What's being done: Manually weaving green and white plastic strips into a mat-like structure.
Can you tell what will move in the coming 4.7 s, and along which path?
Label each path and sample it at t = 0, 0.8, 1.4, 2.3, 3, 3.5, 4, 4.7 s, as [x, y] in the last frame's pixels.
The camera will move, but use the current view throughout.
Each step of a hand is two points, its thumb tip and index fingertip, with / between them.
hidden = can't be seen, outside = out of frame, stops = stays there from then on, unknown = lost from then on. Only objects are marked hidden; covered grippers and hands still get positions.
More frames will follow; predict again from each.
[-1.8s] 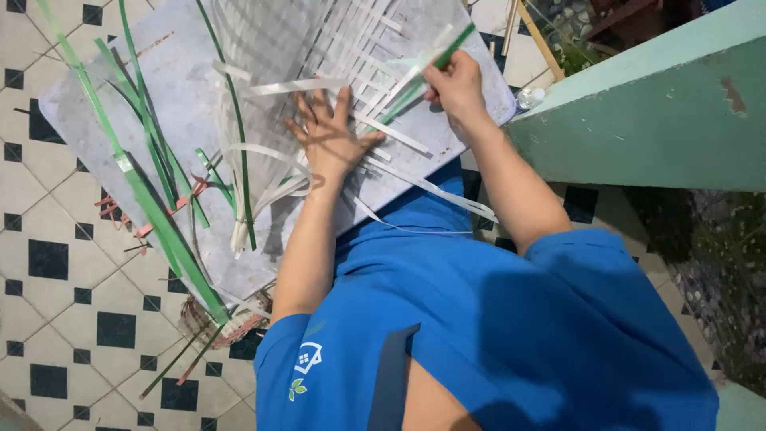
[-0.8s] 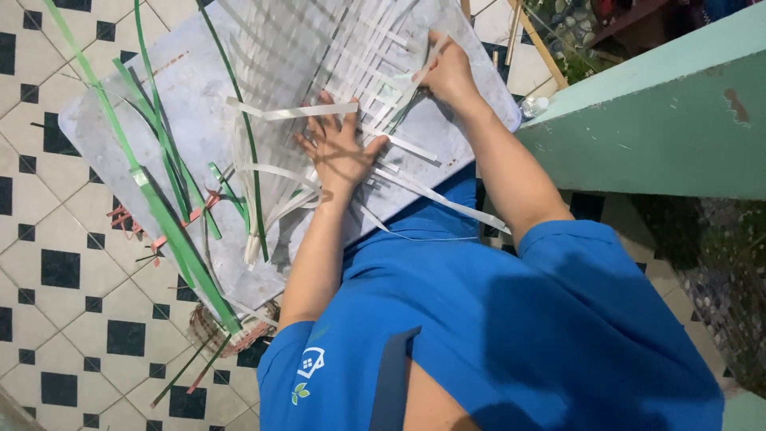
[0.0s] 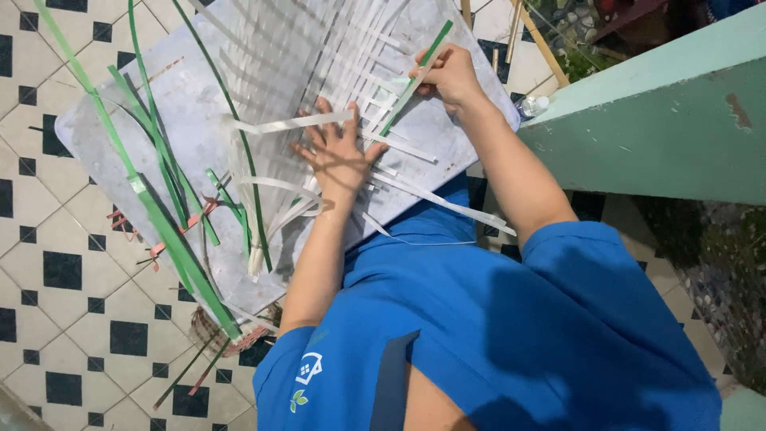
green plastic strip: [419, 77] [414, 80] [428, 90] [412, 127] [412, 127] [412, 127] [402, 130] [435, 122]
left hand: [388, 148]/[352, 101] [385, 138]/[352, 102] [386, 140]/[348, 103] [387, 156]/[338, 109] [385, 161]/[338, 112] [385, 162]/[340, 113] stops
right hand: [409, 71]/[418, 61] [414, 72]/[417, 61] [448, 40]/[468, 0] [382, 102]/[389, 100] [376, 152]/[380, 146] [395, 125]/[391, 116] [405, 106]/[412, 105] [410, 96]/[404, 92]

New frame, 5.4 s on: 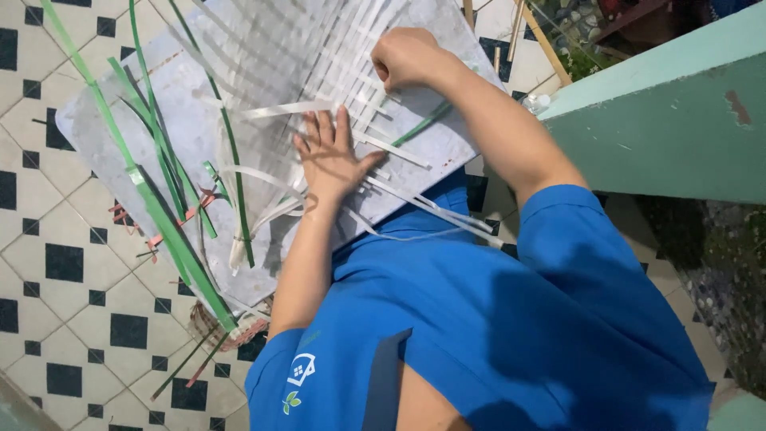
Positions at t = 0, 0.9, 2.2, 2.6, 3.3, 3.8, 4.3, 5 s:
green plastic strip: [431, 119] [431, 119] [434, 173] stops
white plastic strip: hidden [386, 127] [405, 107] stops
left hand: [387, 152]/[339, 108] [376, 160]/[360, 123] [368, 168]/[359, 123] [368, 167]/[358, 123] [369, 165]/[358, 122] [368, 161]/[358, 122] stops
right hand: [399, 81]/[395, 81] [400, 111]/[398, 104] [441, 165]/[441, 153] [411, 146]/[399, 120] [415, 145]/[397, 120] [410, 143]/[395, 122] [415, 142]/[392, 120] [418, 144]/[394, 120]

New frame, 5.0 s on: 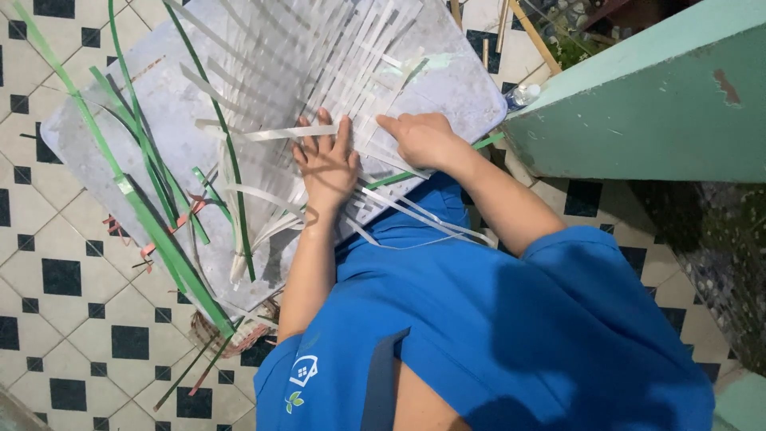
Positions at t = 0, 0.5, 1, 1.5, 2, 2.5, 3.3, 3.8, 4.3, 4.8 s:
green plastic strip: [419, 171] [419, 171] [426, 169] [419, 142] [418, 180] [424, 182] [436, 170] stops
right hand: [406, 141]/[381, 118] [401, 150]/[381, 118] [435, 161]/[428, 148] [421, 139]/[420, 132] [410, 160]/[425, 154] [435, 184]/[439, 176] [405, 180]/[393, 160] [401, 180]/[384, 154] [399, 182]/[382, 166] [401, 181]/[383, 163]

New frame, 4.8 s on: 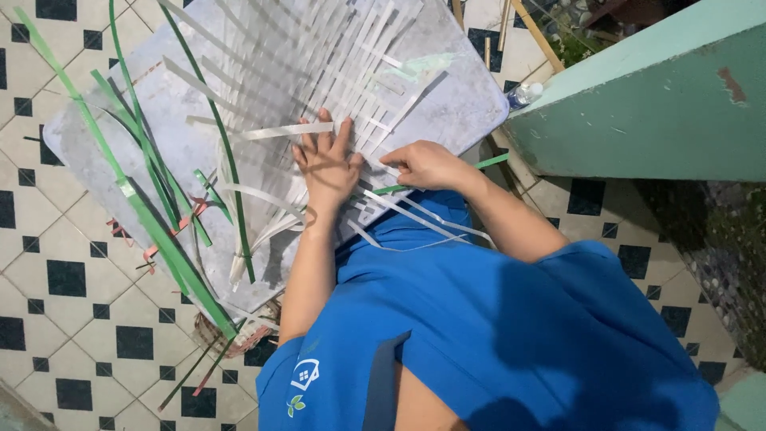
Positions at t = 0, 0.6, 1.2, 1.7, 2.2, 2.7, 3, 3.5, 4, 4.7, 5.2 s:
white plastic strip: [403, 109] [401, 106] [395, 101] [396, 101] [398, 99] [389, 96] [391, 100] [392, 98] [389, 97] [384, 104] [395, 101]
left hand: [359, 158]/[348, 121] [363, 153]/[352, 123] [364, 152]/[352, 122] [367, 147]/[353, 124] [362, 144]/[353, 125] [361, 145]/[352, 126] [362, 146]/[353, 127] [362, 145]/[353, 128] [362, 145]/[352, 128] [368, 141]/[351, 128] [377, 129]/[355, 99]
right hand: [402, 181]/[384, 164] [410, 160]/[392, 131] [400, 132]/[389, 117] [402, 136]/[392, 123] [405, 139]/[394, 123] [388, 124]/[387, 121] [387, 119]/[394, 109] [385, 119]/[384, 115] [382, 115]/[383, 114] [380, 117]/[386, 117] [394, 114]/[394, 114]

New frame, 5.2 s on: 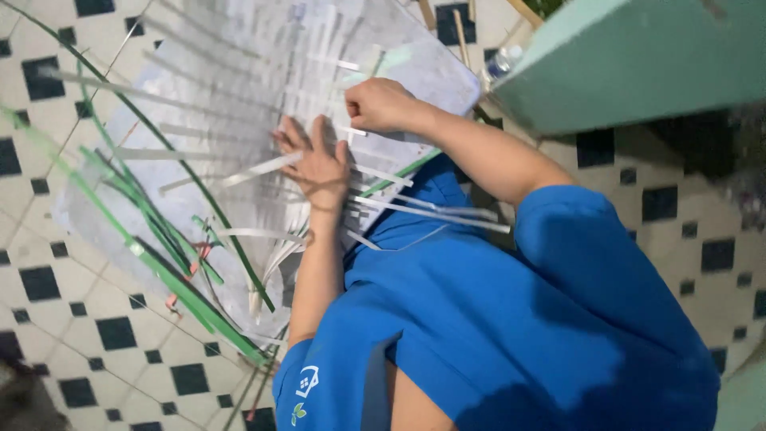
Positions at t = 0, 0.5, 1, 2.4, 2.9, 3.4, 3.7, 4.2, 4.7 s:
green plastic strip: [412, 166] [401, 189] [396, 197] [376, 134] [376, 134] [368, 122] [356, 113] [356, 109] [365, 117]
white plastic strip: [358, 105] [368, 119] [368, 119] hidden hidden hidden hidden hidden hidden
left hand: [345, 137]/[318, 112] [347, 149]/[312, 115] [341, 153]/[310, 120] [343, 152]/[313, 120] [357, 163]/[312, 121] [353, 157]/[315, 122] stops
right hand: [359, 119]/[359, 119] [412, 189]/[406, 176] [407, 200]/[395, 192] [377, 141]/[378, 138] [379, 142]/[378, 137] [374, 132]/[368, 125] [371, 122]/[362, 110] [376, 99]/[369, 85] [376, 148]/[373, 106]

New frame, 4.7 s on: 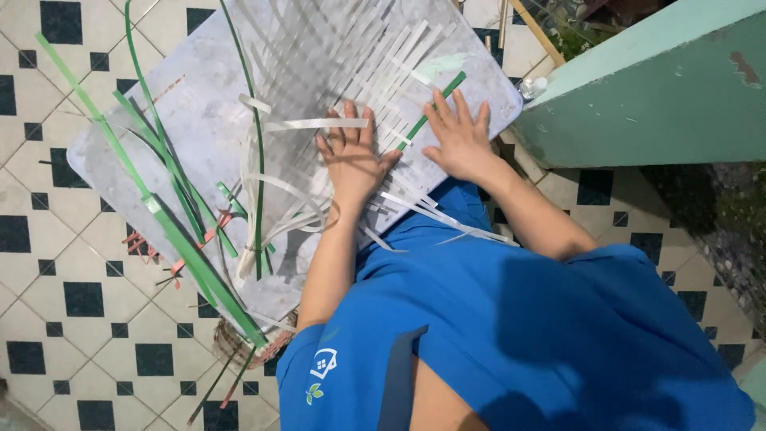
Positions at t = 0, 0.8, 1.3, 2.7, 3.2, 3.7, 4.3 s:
green plastic strip: [429, 115] [429, 100] [444, 109] [467, 94] stops
left hand: [401, 153]/[368, 112] [405, 150]/[388, 118] [406, 151]/[391, 118] [410, 153]/[386, 117] [410, 156]/[383, 114] [413, 162]/[387, 119] [417, 166]/[388, 119]
right hand: [424, 149]/[427, 107] [417, 141]/[414, 127] [420, 142]/[416, 132] [385, 116]/[358, 90] [379, 103]/[355, 87] [372, 98]/[356, 90] [379, 97]/[361, 93]

